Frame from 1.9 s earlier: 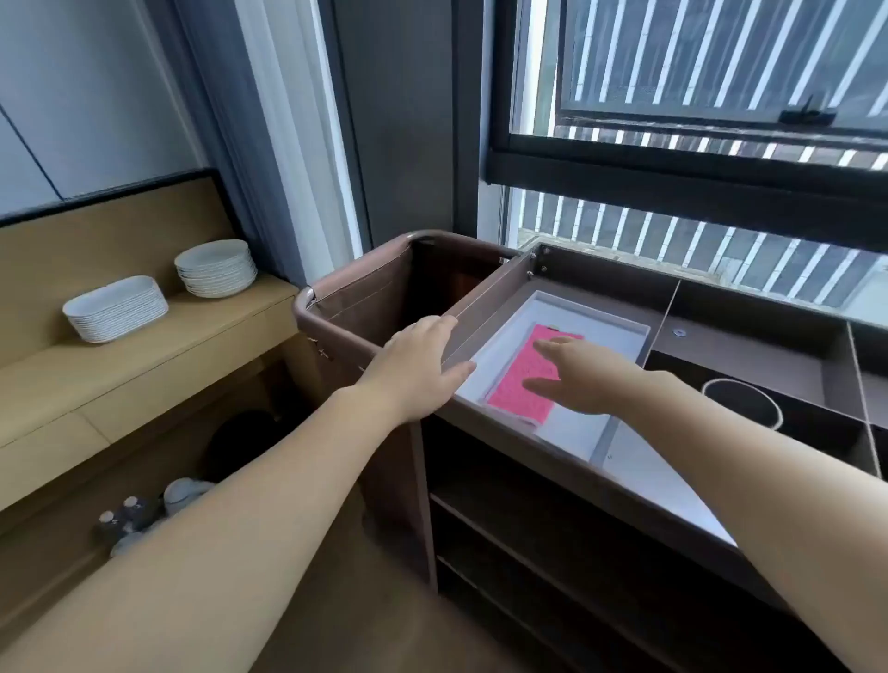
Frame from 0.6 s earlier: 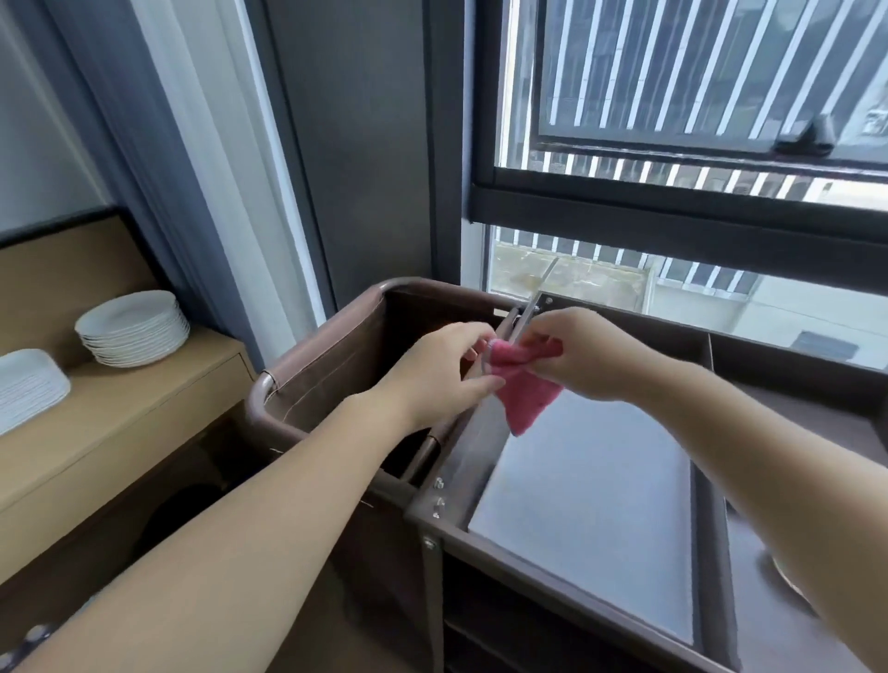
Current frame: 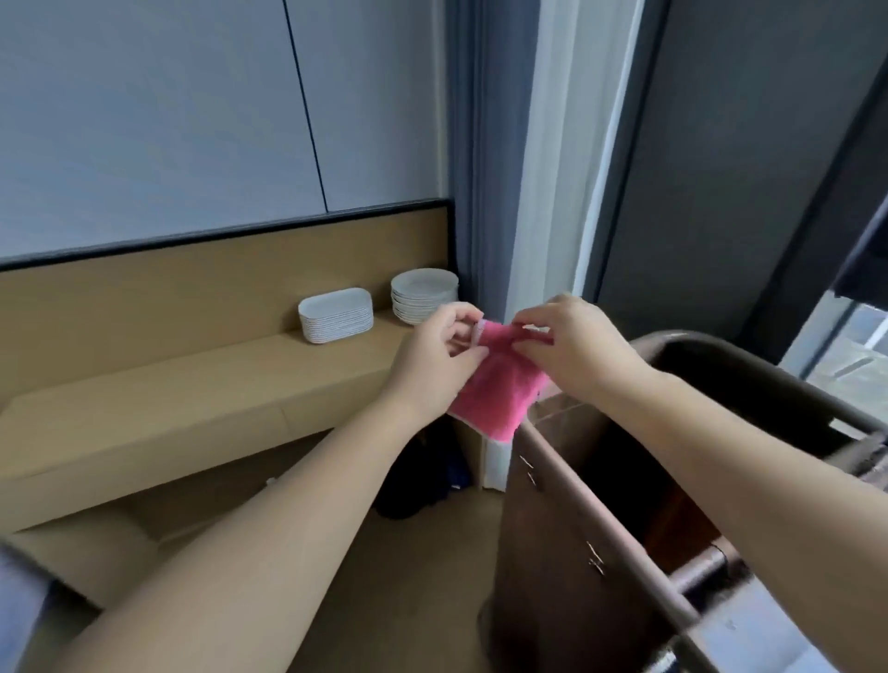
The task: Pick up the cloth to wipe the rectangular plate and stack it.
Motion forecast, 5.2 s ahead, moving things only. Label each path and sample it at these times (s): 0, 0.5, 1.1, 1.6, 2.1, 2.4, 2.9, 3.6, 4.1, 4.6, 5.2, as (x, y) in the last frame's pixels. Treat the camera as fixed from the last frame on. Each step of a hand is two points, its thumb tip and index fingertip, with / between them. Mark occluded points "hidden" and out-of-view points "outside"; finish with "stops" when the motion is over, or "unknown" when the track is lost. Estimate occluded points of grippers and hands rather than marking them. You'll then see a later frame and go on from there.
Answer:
pink cloth: (499, 380) (333, 351) (315, 315) (346, 305) (357, 306) (362, 309) (359, 308) (315, 318) (260, 335) (243, 358) (216, 366)
white rectangular plate: (334, 303) (334, 303) (334, 303) (334, 303) (334, 303) (336, 308) (334, 304) (258, 328) (228, 363) (236, 368) (242, 366)
left hand: (484, 352)/(488, 323) (316, 344)/(322, 319) (299, 304)/(299, 304) (302, 303)/(302, 301) (298, 304)/(294, 301) (297, 313)/(300, 315) (295, 311)/(298, 313) (216, 336)/(229, 338) (178, 375)/(189, 374) (206, 380)/(207, 369) (207, 385)/(204, 362)
right hand: (519, 339)/(509, 335) (362, 332)/(354, 339) (325, 312)/(319, 301) (353, 301)/(350, 298) (363, 300)/(359, 295) (363, 299)/(358, 297) (360, 298)/(356, 296) (322, 311)/(319, 310) (271, 331)/(263, 326) (243, 352)/(242, 355) (200, 367)/(208, 370)

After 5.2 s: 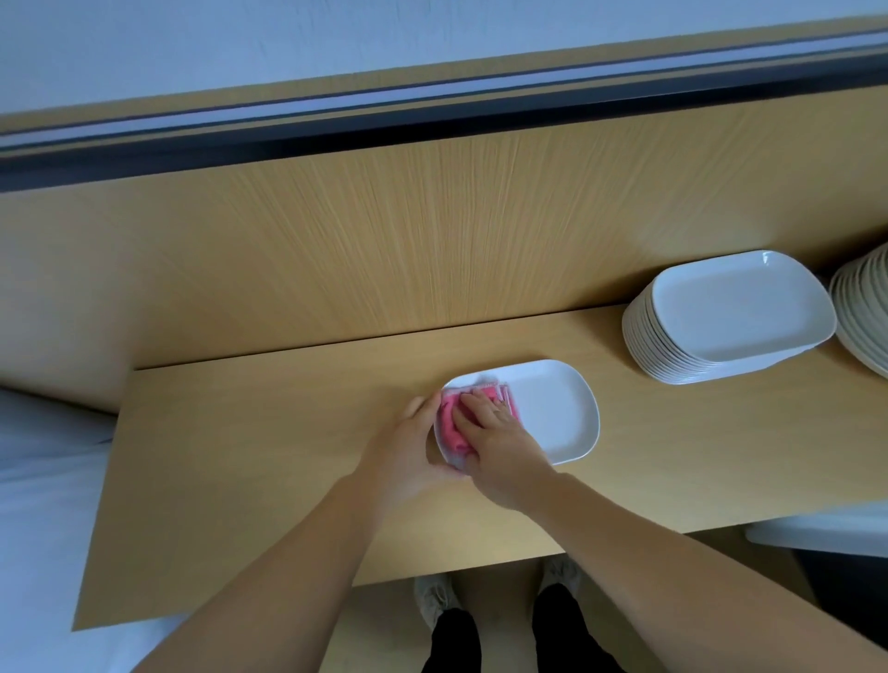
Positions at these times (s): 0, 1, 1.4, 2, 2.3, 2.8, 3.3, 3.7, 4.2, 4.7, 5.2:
pink cloth: (472, 413) (505, 384) (561, 398) (571, 437) (569, 423) (581, 362) (470, 382) (500, 364) (526, 366) (568, 400) (530, 477)
white rectangular plate: (518, 415) (513, 423) (515, 416) (519, 422) (522, 412) (532, 438) (495, 448) (491, 437) (509, 437) (500, 446) (506, 438)
left hand: (469, 475)/(442, 385) (473, 475)/(465, 413) (469, 463)/(464, 418) (473, 468)/(461, 413) (433, 504)/(458, 476) (466, 409)/(478, 410) (443, 446)/(448, 434) (437, 441)/(441, 431) (461, 482)/(456, 403) (464, 495)/(445, 420) (482, 494)/(447, 423)
right hand: (462, 446)/(449, 403) (546, 403)/(504, 392) (601, 433)/(565, 403) (598, 479)/(572, 475) (594, 440)/(574, 426) (606, 372)/(580, 351) (519, 400)/(485, 389) (501, 403)/(460, 371) (525, 374)/(495, 358) (555, 412)/(541, 377) (532, 529)/(498, 480)

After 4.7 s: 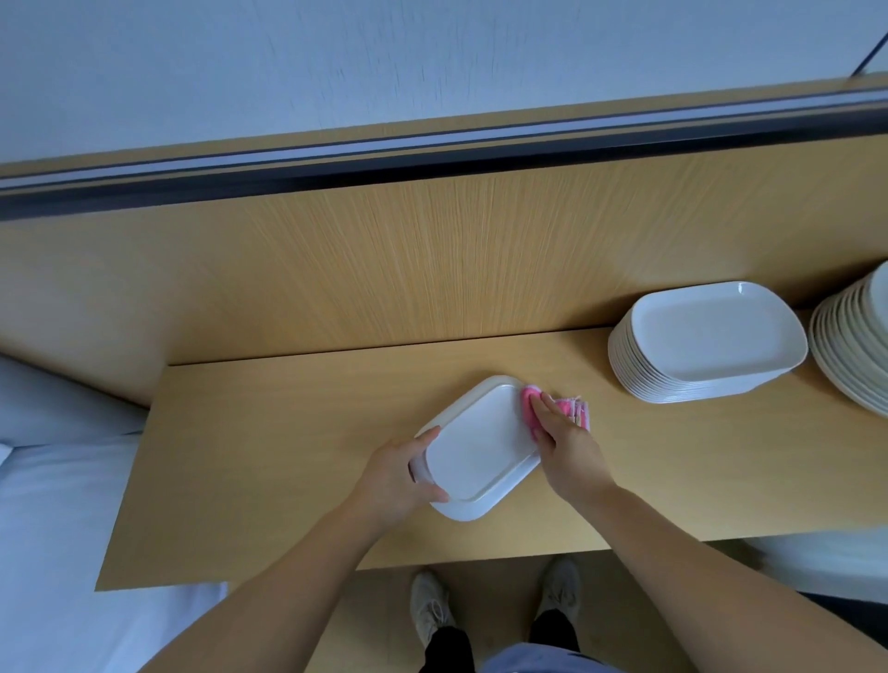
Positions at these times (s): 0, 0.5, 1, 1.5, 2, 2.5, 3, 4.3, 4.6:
pink cloth: (552, 412) (511, 481) (521, 400) (498, 444) (516, 385) (366, 414) (276, 426) (767, 400) (827, 393)
white rectangular plate: (480, 447) (486, 437) (480, 439) (493, 427) (465, 415) (227, 476) (188, 442) (206, 427) (206, 427)
left hand: (448, 493)/(436, 424) (464, 493)/(438, 427) (456, 492)/(448, 426) (468, 485)/(448, 418) (430, 450)/(433, 432) (222, 535)/(232, 507) (196, 497)/(212, 472) (638, 342)/(620, 330) (637, 328)/(627, 330)
right hand: (540, 423)/(528, 389) (511, 530)/(481, 482) (501, 417)/(496, 377) (505, 507)/(472, 476) (551, 404)/(514, 384) (412, 424)/(363, 419) (321, 440)/(270, 432) (777, 417)/(759, 378) (843, 412)/(827, 373)

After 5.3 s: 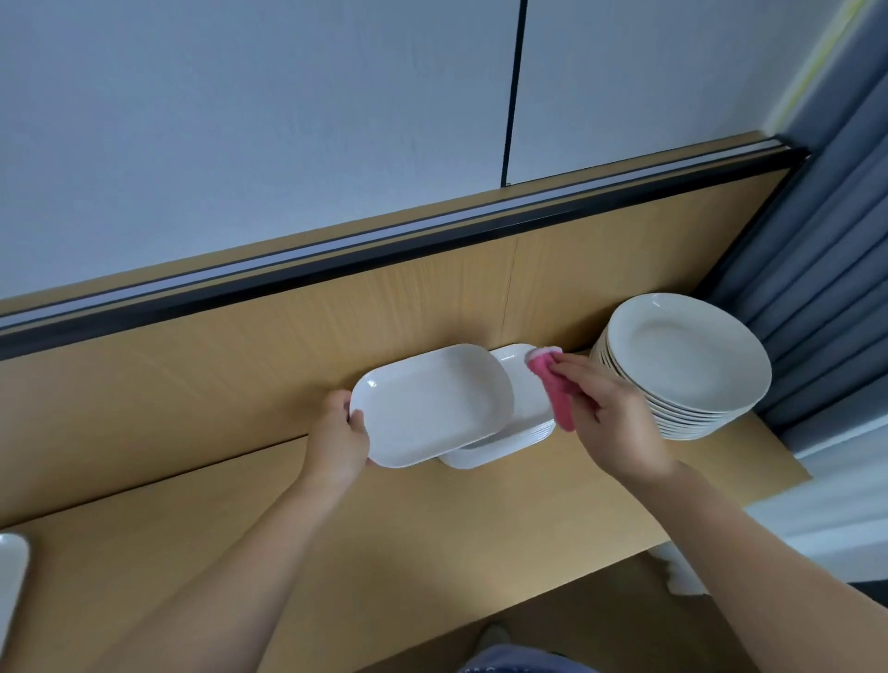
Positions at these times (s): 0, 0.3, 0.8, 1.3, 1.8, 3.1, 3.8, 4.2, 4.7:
pink cloth: (554, 383) (466, 415) (348, 504) (332, 498) (270, 527) (334, 479) (322, 525) (331, 467) (291, 478)
white rectangular plate: (431, 405) (322, 471) (282, 549) (275, 556) (285, 545) (282, 537) (294, 531) (264, 500) (247, 550)
left hand: (353, 410)/(362, 401) (242, 491)/(251, 474) (215, 556)/(227, 541) (251, 627)/(227, 527) (252, 616)/(229, 522) (272, 604)/(274, 530) (278, 597)/(281, 537) (230, 530)/(232, 530) (207, 514)/(225, 518)
right hand: (569, 381)/(547, 358) (478, 413)/(455, 391) (362, 504)/(333, 492) (329, 531)/(318, 486) (250, 582)/(243, 533) (346, 506)/(322, 480) (327, 525)/(341, 548) (342, 474)/(330, 463) (287, 486)/(286, 466)

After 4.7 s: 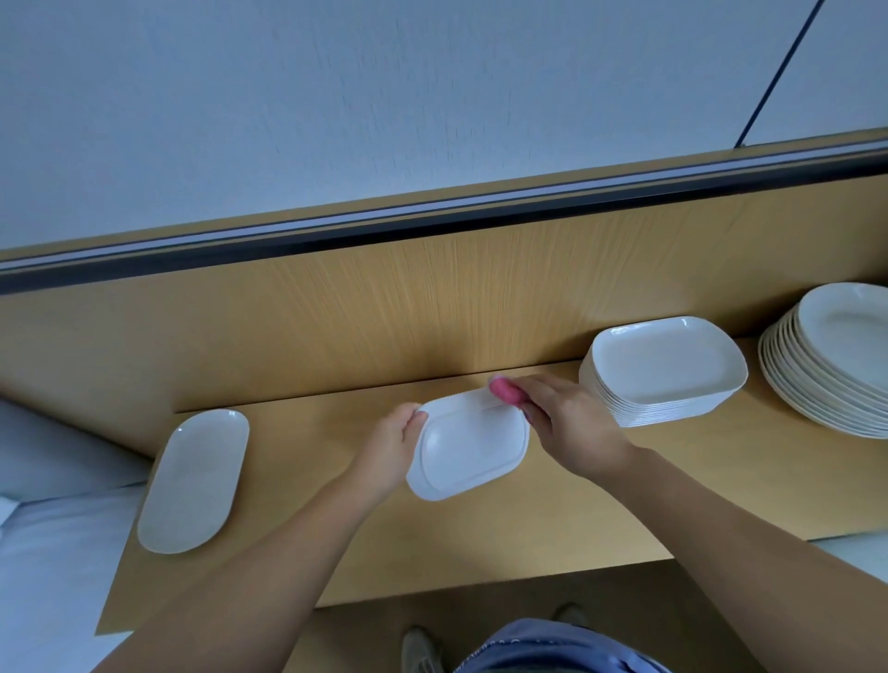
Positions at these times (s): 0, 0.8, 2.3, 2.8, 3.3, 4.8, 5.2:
pink cloth: (508, 390) (452, 404) (514, 466) (492, 451) (501, 397) (435, 392) (336, 423)
white rectangular plate: (468, 443) (483, 451) (474, 447) (470, 436) (470, 441) (404, 419) (227, 460)
left hand: (421, 411)/(432, 419) (429, 445)/(427, 431) (443, 491)/(420, 435) (438, 478)/(418, 422) (440, 484)/(421, 426) (357, 457)/(364, 444) (169, 538)/(182, 521)
right hand: (511, 393)/(497, 381) (450, 436)/(419, 401) (514, 486)/(491, 458) (487, 443)/(480, 441) (479, 416)/(478, 385) (463, 408)/(431, 379) (366, 431)/(328, 412)

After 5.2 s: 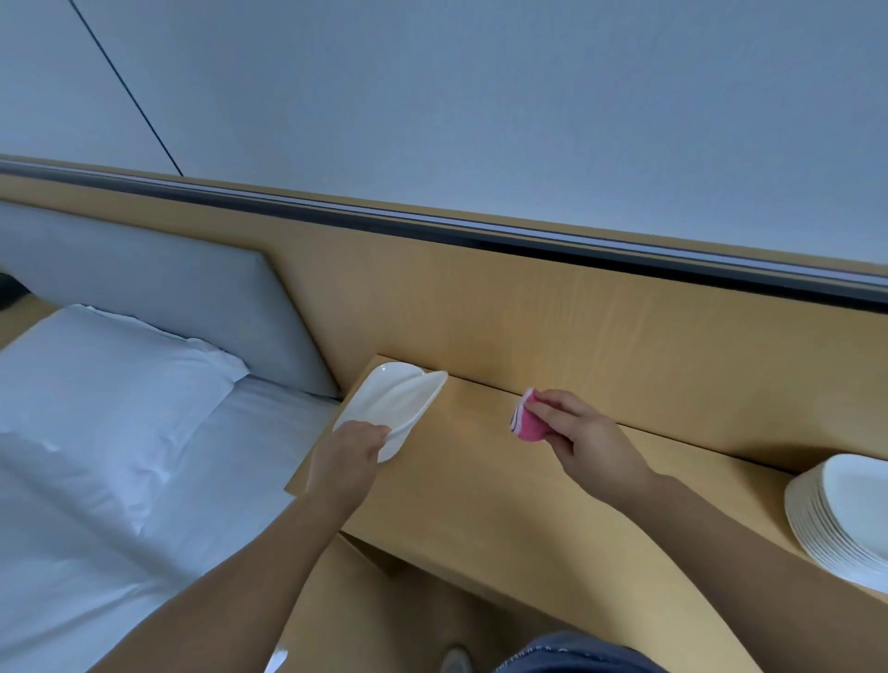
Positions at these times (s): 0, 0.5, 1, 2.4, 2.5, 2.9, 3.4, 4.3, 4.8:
pink cloth: (530, 416) (500, 423) (537, 442) outside outside outside (775, 531) (667, 501) (611, 489)
white rectangular plate: (402, 408) (389, 415) (384, 412) (373, 407) stops
white rectangular plate: (860, 505) (860, 505) (860, 505) outside outside (827, 487) (652, 519) (633, 518) (637, 516)
left hand: (372, 445)/(382, 437) (359, 448)/(378, 443) (413, 439)/(418, 433) (810, 486)/(810, 489) (816, 479)/(814, 476) (721, 457)/(724, 455) (575, 491)/(580, 485) (571, 530)/(572, 466) (574, 529)/(576, 461)
right hand: (553, 436)/(528, 404) (519, 444)/(498, 411) (551, 462)/(538, 419) outside outside outside (775, 553)/(767, 514) (636, 521)/(661, 481) (589, 517)/(593, 473)

